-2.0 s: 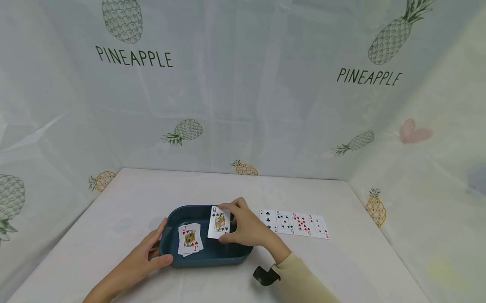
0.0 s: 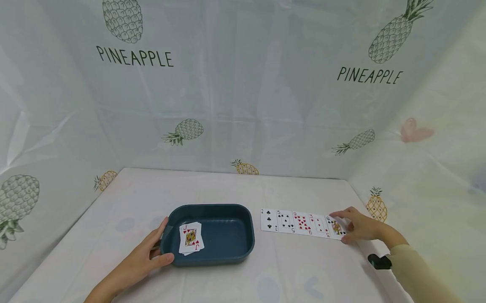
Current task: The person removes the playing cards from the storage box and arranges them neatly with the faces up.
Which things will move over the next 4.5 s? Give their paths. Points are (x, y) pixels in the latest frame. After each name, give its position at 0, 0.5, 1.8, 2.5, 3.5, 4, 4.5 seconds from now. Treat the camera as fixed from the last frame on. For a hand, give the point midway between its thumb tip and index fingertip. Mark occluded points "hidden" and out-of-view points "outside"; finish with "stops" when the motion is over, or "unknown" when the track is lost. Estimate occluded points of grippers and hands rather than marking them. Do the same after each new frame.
right hand: (341, 232) (339, 228) (194, 216) (191, 236) (193, 240) stops

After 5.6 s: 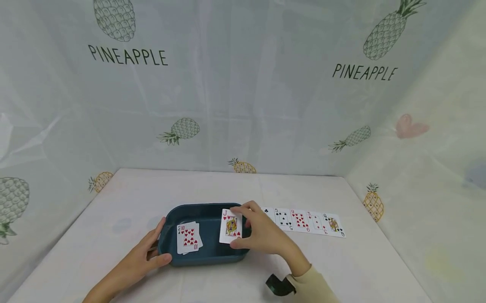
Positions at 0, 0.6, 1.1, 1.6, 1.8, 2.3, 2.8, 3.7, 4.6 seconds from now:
jack of hearts playing card: (231, 226) (271, 233) (270, 242) stops
right hand: (229, 230) (272, 238) (270, 247) (270, 249) (270, 248) (267, 249) (246, 225) (186, 240) (189, 238)

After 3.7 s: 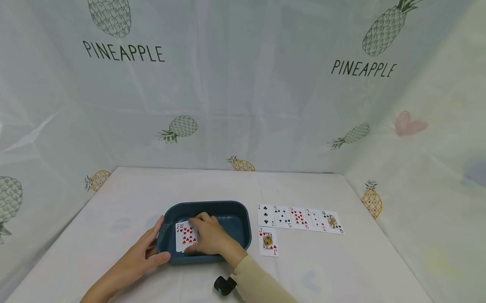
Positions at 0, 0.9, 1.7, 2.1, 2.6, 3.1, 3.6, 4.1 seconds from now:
ten of hearts playing card: (188, 235) (193, 232) (207, 224) (242, 217) (276, 225) (287, 238) (287, 243) (287, 242)
right hand: (185, 239) (188, 236) (205, 226) (242, 219) (277, 227) (289, 243) (289, 248) (287, 247)

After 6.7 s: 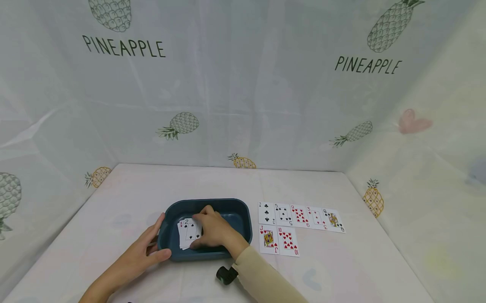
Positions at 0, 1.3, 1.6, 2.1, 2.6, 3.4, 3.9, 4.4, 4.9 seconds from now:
two of spades playing card: (192, 231) (205, 225) (228, 221) (282, 218) (308, 232) (307, 243) stops
right hand: (190, 235) (203, 227) (227, 223) (282, 222) (309, 236) (309, 247) (308, 248) (287, 227) (224, 210)

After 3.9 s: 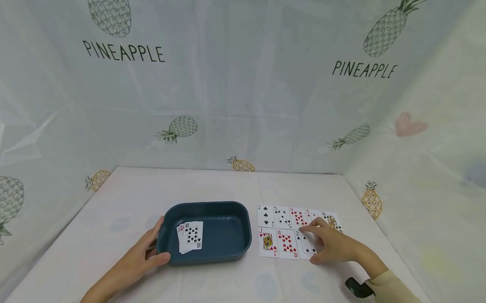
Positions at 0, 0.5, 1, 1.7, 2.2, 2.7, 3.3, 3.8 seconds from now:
right hand: (307, 250) (287, 229) (224, 213) (192, 230) (192, 237) stops

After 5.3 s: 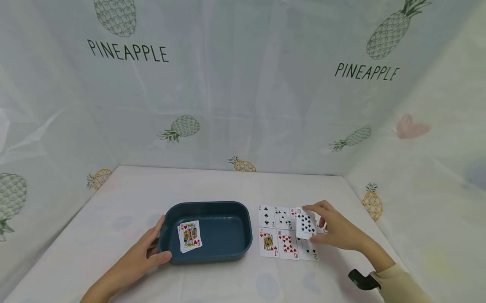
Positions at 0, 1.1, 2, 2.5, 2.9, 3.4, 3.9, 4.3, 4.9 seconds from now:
ten of spades playing card: (306, 224) (326, 248) stops
right hand: (309, 228) (329, 254) (305, 232) (230, 213) (197, 221) (190, 233) (190, 237) stops

